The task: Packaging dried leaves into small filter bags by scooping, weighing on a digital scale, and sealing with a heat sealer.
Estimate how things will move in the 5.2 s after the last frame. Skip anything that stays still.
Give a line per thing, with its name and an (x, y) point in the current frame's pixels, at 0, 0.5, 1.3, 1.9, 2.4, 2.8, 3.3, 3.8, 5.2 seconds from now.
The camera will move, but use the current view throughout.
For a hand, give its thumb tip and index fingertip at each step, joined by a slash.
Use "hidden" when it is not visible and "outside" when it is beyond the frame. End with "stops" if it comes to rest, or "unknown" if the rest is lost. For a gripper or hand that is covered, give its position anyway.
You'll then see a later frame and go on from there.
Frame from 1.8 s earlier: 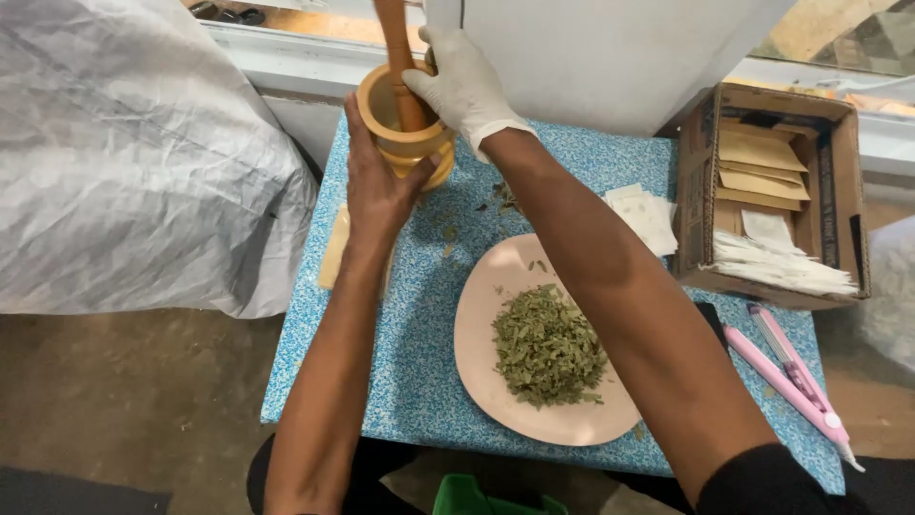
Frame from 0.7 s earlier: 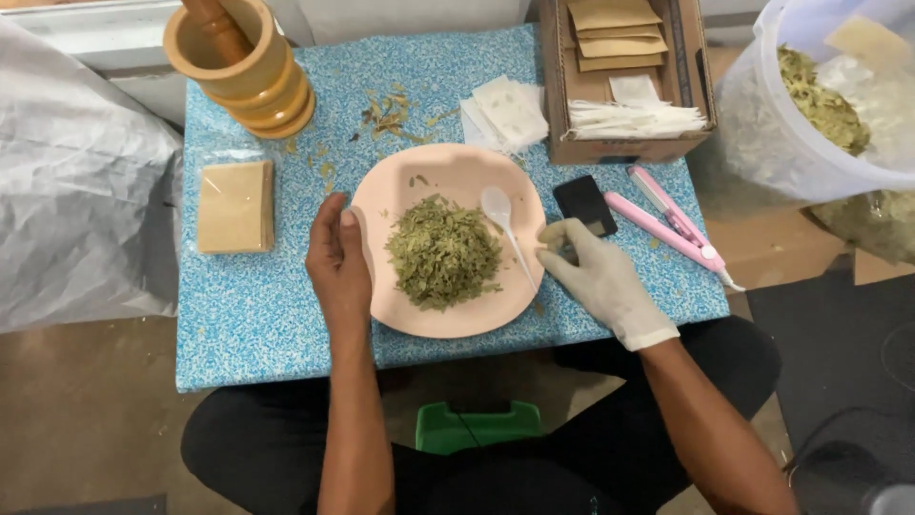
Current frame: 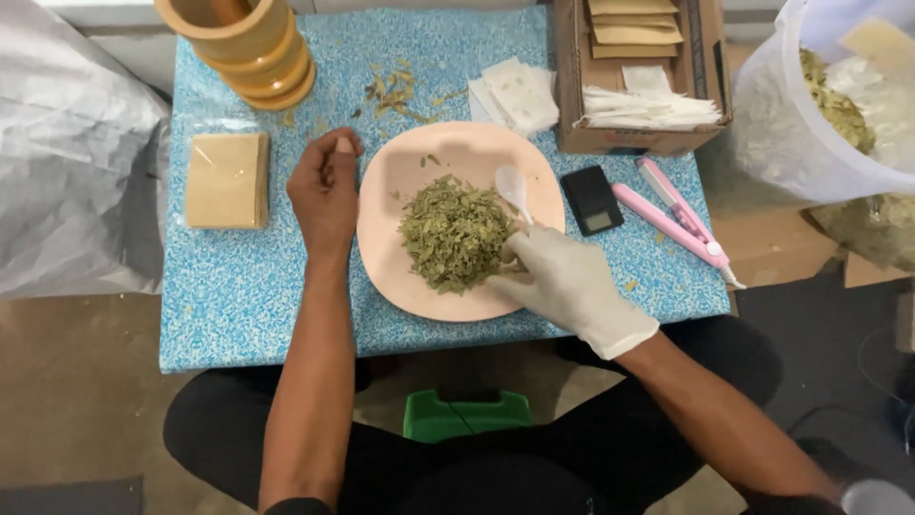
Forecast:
white plastic spoon: (520, 206) (520, 206) (520, 206) (520, 206) (521, 205) (521, 194) (508, 243) (463, 198) (495, 198)
left hand: (341, 143)/(348, 135) (332, 146)/(343, 131) (326, 147)/(334, 134) (332, 153)/(343, 138) (352, 163)/(360, 151) (355, 164)/(364, 153) (362, 160)/(368, 151) stops
right hand: (496, 280)/(513, 263) (504, 255)/(522, 257) (450, 106)/(466, 108) (478, 116)/(503, 123) (523, 242)/(550, 234) (560, 210)/(569, 209) (556, 240)/(568, 237) (503, 198)/(504, 190) (528, 210)/(536, 197)

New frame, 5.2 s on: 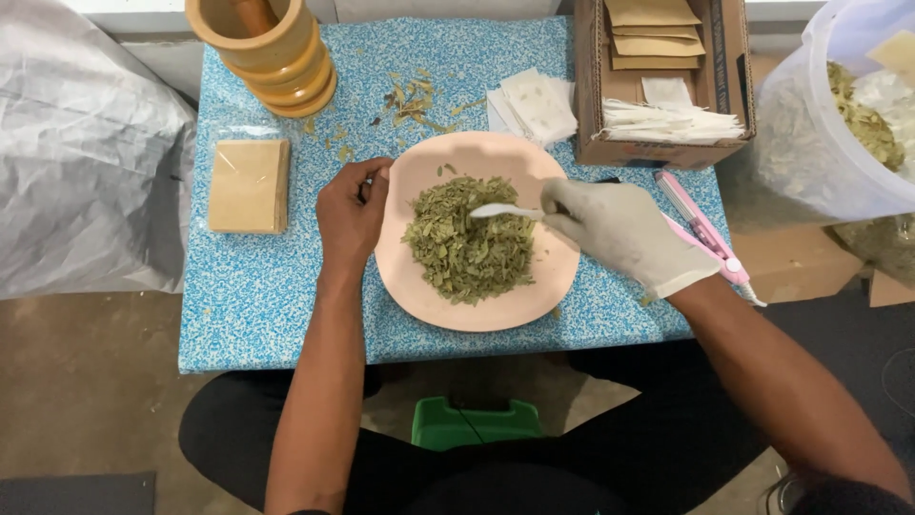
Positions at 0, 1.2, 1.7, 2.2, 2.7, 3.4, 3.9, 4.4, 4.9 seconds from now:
white plastic spoon: (512, 210) (482, 215) (537, 256) (561, 226) (520, 223) (536, 208) (518, 240) (526, 229) (539, 254)
right hand: (544, 222)/(553, 209) (511, 220)/(527, 216) (578, 257)/(585, 251) (595, 229)/(592, 228) (553, 222)/(555, 216) (565, 213)/(567, 210) (548, 240)/(534, 235) (555, 228)/(538, 224) (578, 253)/(563, 253)

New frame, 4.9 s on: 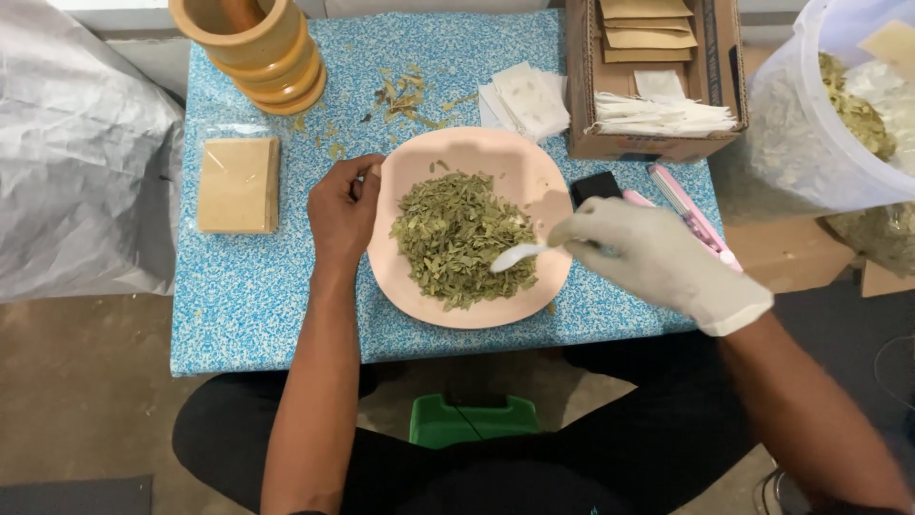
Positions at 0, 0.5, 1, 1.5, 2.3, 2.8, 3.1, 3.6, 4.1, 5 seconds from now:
white plastic spoon: (532, 250) (529, 192) (516, 235) (474, 251) (483, 240) (489, 240) (460, 205) (509, 167) (501, 231) (494, 224)
right hand: (570, 248)/(555, 249) (568, 198)/(557, 185) (548, 234)/(537, 224) (507, 239)/(490, 235) (509, 232)/(495, 225) (519, 229)/(498, 223) (498, 203)/(482, 196) (530, 174)/(526, 166) (534, 231)/(527, 221) (533, 230)/(517, 218)

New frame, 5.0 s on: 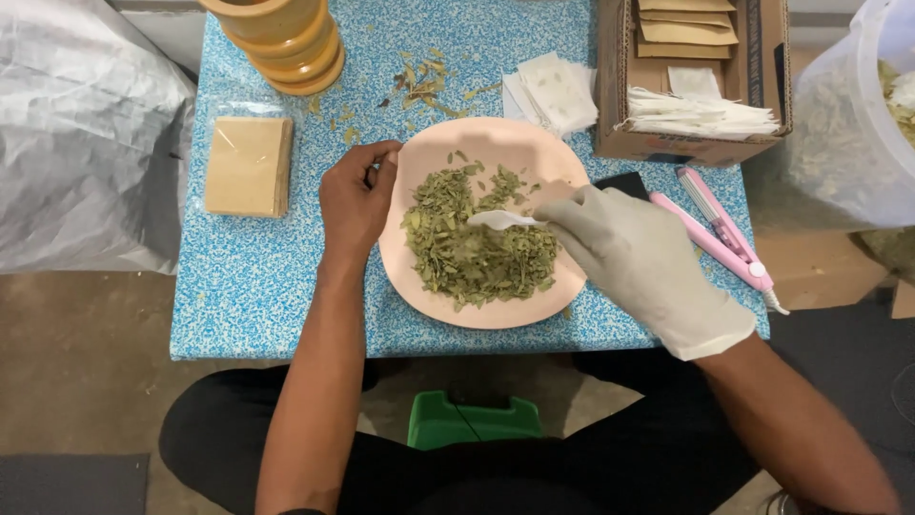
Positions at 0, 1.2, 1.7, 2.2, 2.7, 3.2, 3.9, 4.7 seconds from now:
white plastic spoon: (515, 220) (527, 225) (553, 241) (524, 282) (512, 247) (513, 221) (481, 225) (524, 176)
pile of dried green leaves: (478, 239) (468, 235) stops
right hand: (556, 229)/(539, 216) (547, 214)/(531, 207) (590, 216)/(577, 223) (552, 274)/(539, 264) (536, 241)/(525, 232) (557, 214)/(541, 207) (518, 213)/(503, 201) (561, 185)/(548, 167)

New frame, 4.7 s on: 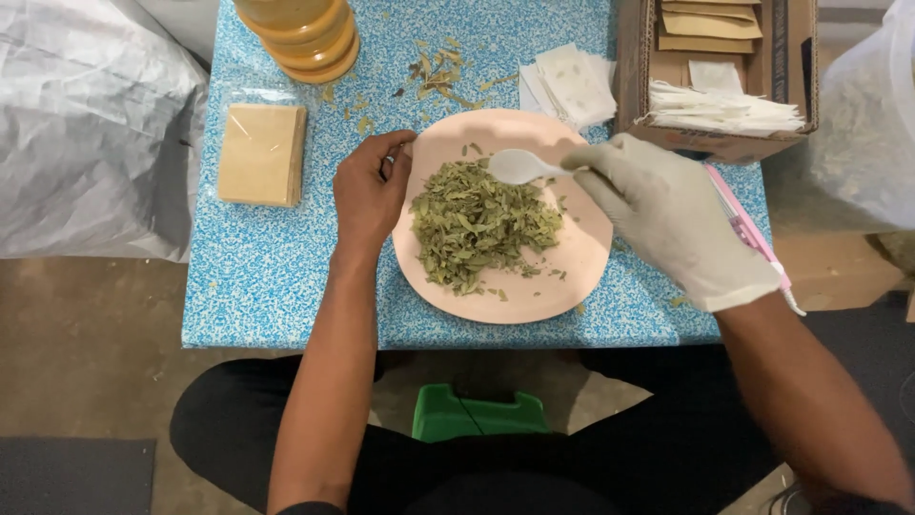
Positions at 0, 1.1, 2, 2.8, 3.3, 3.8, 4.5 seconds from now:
white plastic spoon: (542, 169) (573, 214) (546, 190) stops
right hand: (580, 179)/(567, 160) (622, 219)/(605, 203) (570, 211)/(569, 199) (520, 242)/(528, 233) (529, 233)/(539, 217) (524, 243)/(534, 228) (532, 230)/(543, 217)

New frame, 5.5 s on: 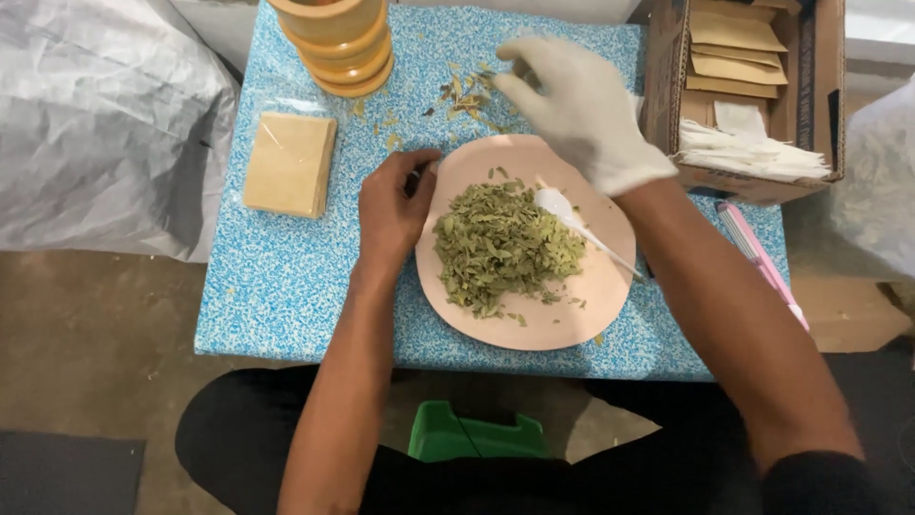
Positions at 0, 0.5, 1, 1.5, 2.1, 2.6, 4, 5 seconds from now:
white plastic spoon: (575, 222) (575, 222) (566, 218) (587, 201) (546, 255) (595, 184) (610, 235) (584, 221)
right hand: (501, 74)/(501, 55) (599, 223)/(584, 206) (578, 246)/(588, 231) (617, 217)/(609, 207) (581, 263)/(567, 252) (619, 207)/(608, 190) (636, 249)/(624, 234) (610, 237)/(598, 224)

